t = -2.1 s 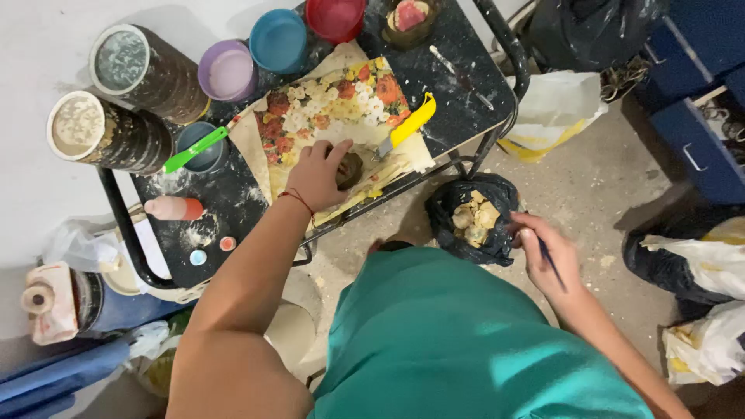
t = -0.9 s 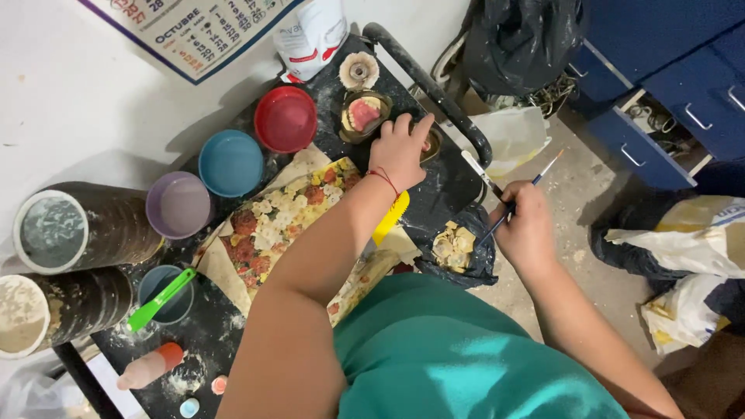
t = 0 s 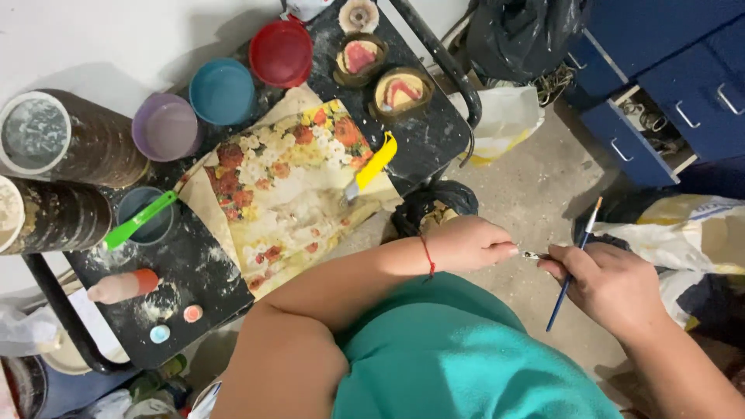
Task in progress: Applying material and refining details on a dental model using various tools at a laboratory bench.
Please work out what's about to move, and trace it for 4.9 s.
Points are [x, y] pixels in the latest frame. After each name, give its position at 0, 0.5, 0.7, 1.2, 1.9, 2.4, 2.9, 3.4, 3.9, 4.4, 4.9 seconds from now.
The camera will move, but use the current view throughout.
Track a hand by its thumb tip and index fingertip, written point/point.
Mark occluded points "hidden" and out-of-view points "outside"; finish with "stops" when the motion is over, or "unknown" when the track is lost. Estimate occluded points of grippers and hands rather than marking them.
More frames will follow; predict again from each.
thin blue paintbrush: [574, 263] [671, 264] [589, 276] [448, 142] [565, 168] outside outside outside outside outside outside
thin metal plaster spatula: [539, 256] [621, 252] [565, 239] [411, 142] [392, 141] stops
left hand: [514, 249]/[487, 257] [477, 255]/[502, 227] [459, 238]/[474, 235] [372, 178]/[368, 156] [361, 170]/[373, 161] [558, 124]/[548, 136] [714, 30]/outside outside outside outside outside
right hand: [544, 261]/[558, 252] [632, 263]/[651, 255] [573, 253]/[586, 243] [427, 157]/[424, 149] [558, 152]/[549, 150] outside outside outside outside outside outside

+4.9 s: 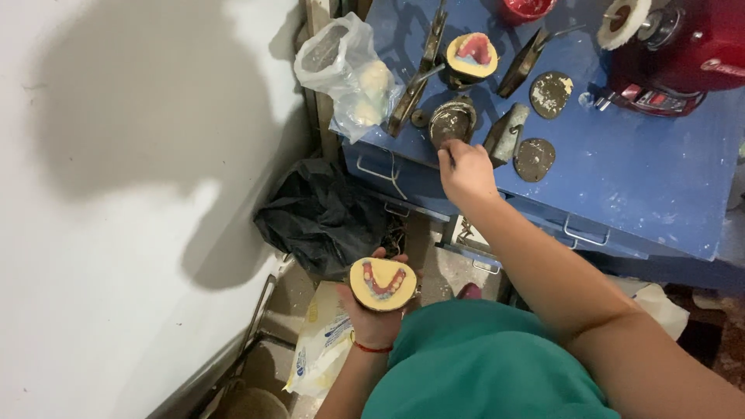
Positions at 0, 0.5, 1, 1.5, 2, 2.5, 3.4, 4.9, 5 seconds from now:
thin blue paintbrush: [451, 157] [497, 238] [588, 397] outside outside outside outside outside outside
flask half with plaster and pink-blue denture: [383, 284] [373, 328] outside outside outside outside outside outside outside
empty brass flask ring: [453, 122] [447, 113] [492, 341] outside outside outside outside stops
left hand: [337, 286]/[384, 254] [329, 342]/[369, 292] outside outside outside outside outside outside outside
right hand: [443, 151]/[442, 151] [452, 151]/[448, 139] [562, 381]/[520, 414] outside outside outside outside outside outside

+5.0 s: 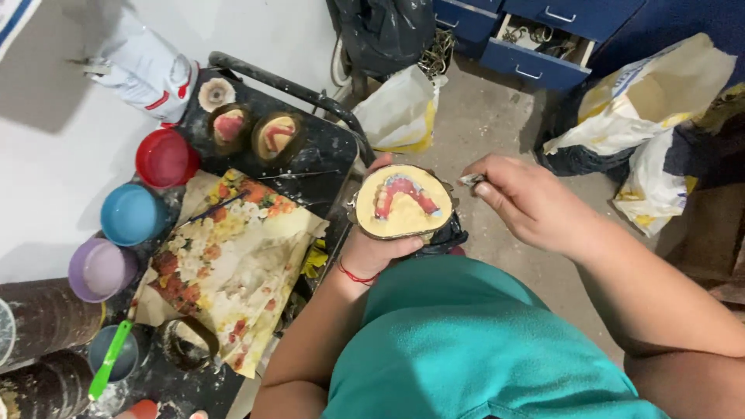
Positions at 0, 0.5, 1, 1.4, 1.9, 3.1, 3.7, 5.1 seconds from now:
yellow utility knife: [489, 183] [519, 189] [492, 204] [476, 211] [464, 214] [452, 209] [443, 205] [452, 208]
flask half with plaster and pink-blue denture: [403, 201] [422, 199] [397, 206] [383, 216] [374, 220] [357, 223] [353, 228] [362, 221]
left hand: [418, 244]/[382, 157] [442, 243]/[407, 159] [429, 237]/[383, 173] [415, 232]/[368, 188] [399, 232]/[353, 199] [404, 248]/[331, 201] [373, 258]/[340, 197] [393, 236]/[342, 199]
right hand: [474, 180]/[466, 182] [449, 245]/[488, 195] [430, 241]/[462, 203] [417, 235]/[448, 209] [406, 234]/[435, 213] [402, 231]/[421, 213] [393, 259]/[418, 209] [402, 235]/[419, 215]

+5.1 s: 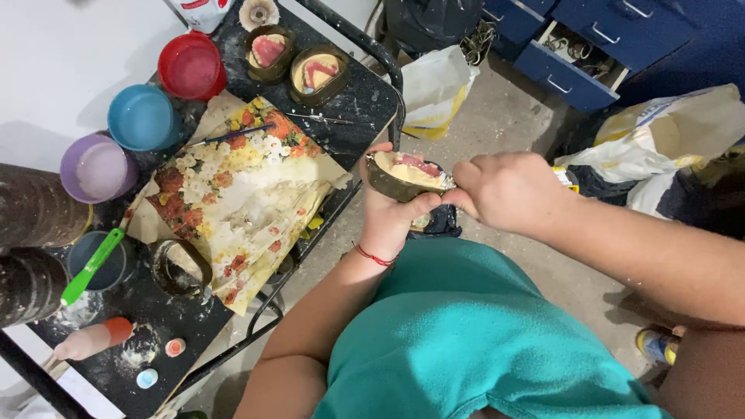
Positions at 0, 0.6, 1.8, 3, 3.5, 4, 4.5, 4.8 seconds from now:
yellow utility knife: [508, 180] [486, 213] [481, 209] [481, 208] [482, 199] [499, 167] [495, 179] [478, 194]
flask half with plaster and pink-blue denture: [409, 176] [434, 202] [431, 217] [434, 222] [438, 218] [419, 210] [415, 195] [422, 188]
left hand: [439, 197]/[390, 149] [397, 194]/[425, 153] [408, 205]/[449, 189] [407, 206]/[442, 169] [418, 198]/[440, 172] [384, 179]/[440, 183] [379, 175]/[433, 174] [380, 159]/[444, 165]
right hand: [450, 197]/[467, 183] [458, 168]/[455, 175] [465, 204]/[469, 207] [470, 205]/[473, 206] [468, 191]/[459, 206] [480, 169]/[487, 157] [483, 179]/[485, 189] [443, 244]/[460, 189]

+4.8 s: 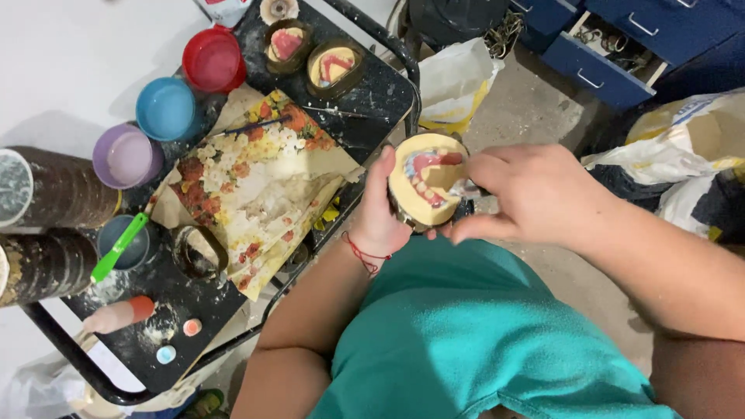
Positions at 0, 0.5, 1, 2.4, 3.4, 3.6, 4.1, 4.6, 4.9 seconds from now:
yellow utility knife: [483, 186] [506, 168] [507, 170] [458, 191] [459, 188] [475, 164] [488, 212] [407, 194] [312, 170]
flask half with plaster and pink-blue denture: [428, 179] [430, 185] [428, 185] [397, 175] [395, 175] [401, 178] [364, 204] [248, 282] [285, 413]
left hand: [386, 149]/[452, 157] [393, 142]/[457, 166] [391, 146]/[455, 164] [378, 208]/[358, 130] [367, 201]/[358, 135] [366, 200]/[365, 135] [308, 212]/[346, 146] [215, 295]/[232, 230] outside/[270, 393]
right hand: [445, 235]/[466, 181] [440, 246]/[480, 179] [438, 235]/[476, 176] [455, 189]/[446, 188] [458, 178]/[451, 191] [438, 178]/[452, 151] [462, 203]/[459, 204] [405, 212]/[399, 183] [312, 171]/[295, 167]

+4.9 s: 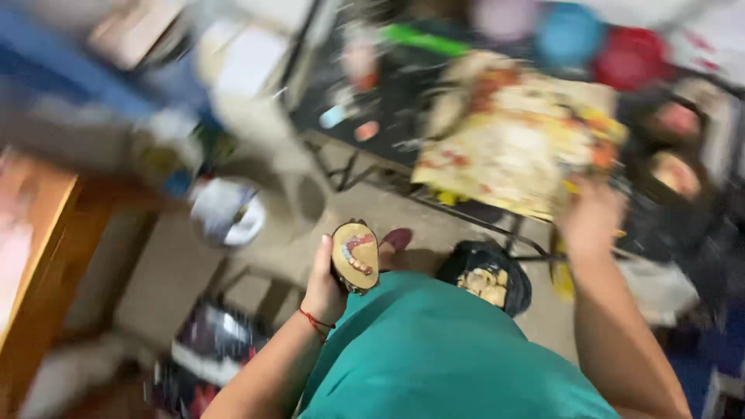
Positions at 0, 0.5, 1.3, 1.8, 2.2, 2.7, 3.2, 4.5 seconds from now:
flask half with plaster and pink-blue denture: [356, 256] outside outside outside outside outside outside outside
left hand: [328, 237]/[360, 233] outside/[203, 402] outside outside outside outside outside outside
right hand: [566, 197]/[568, 181] [435, 248]/[438, 256] [205, 202]/[216, 185] [75, 240]/[79, 232] outside outside outside outside

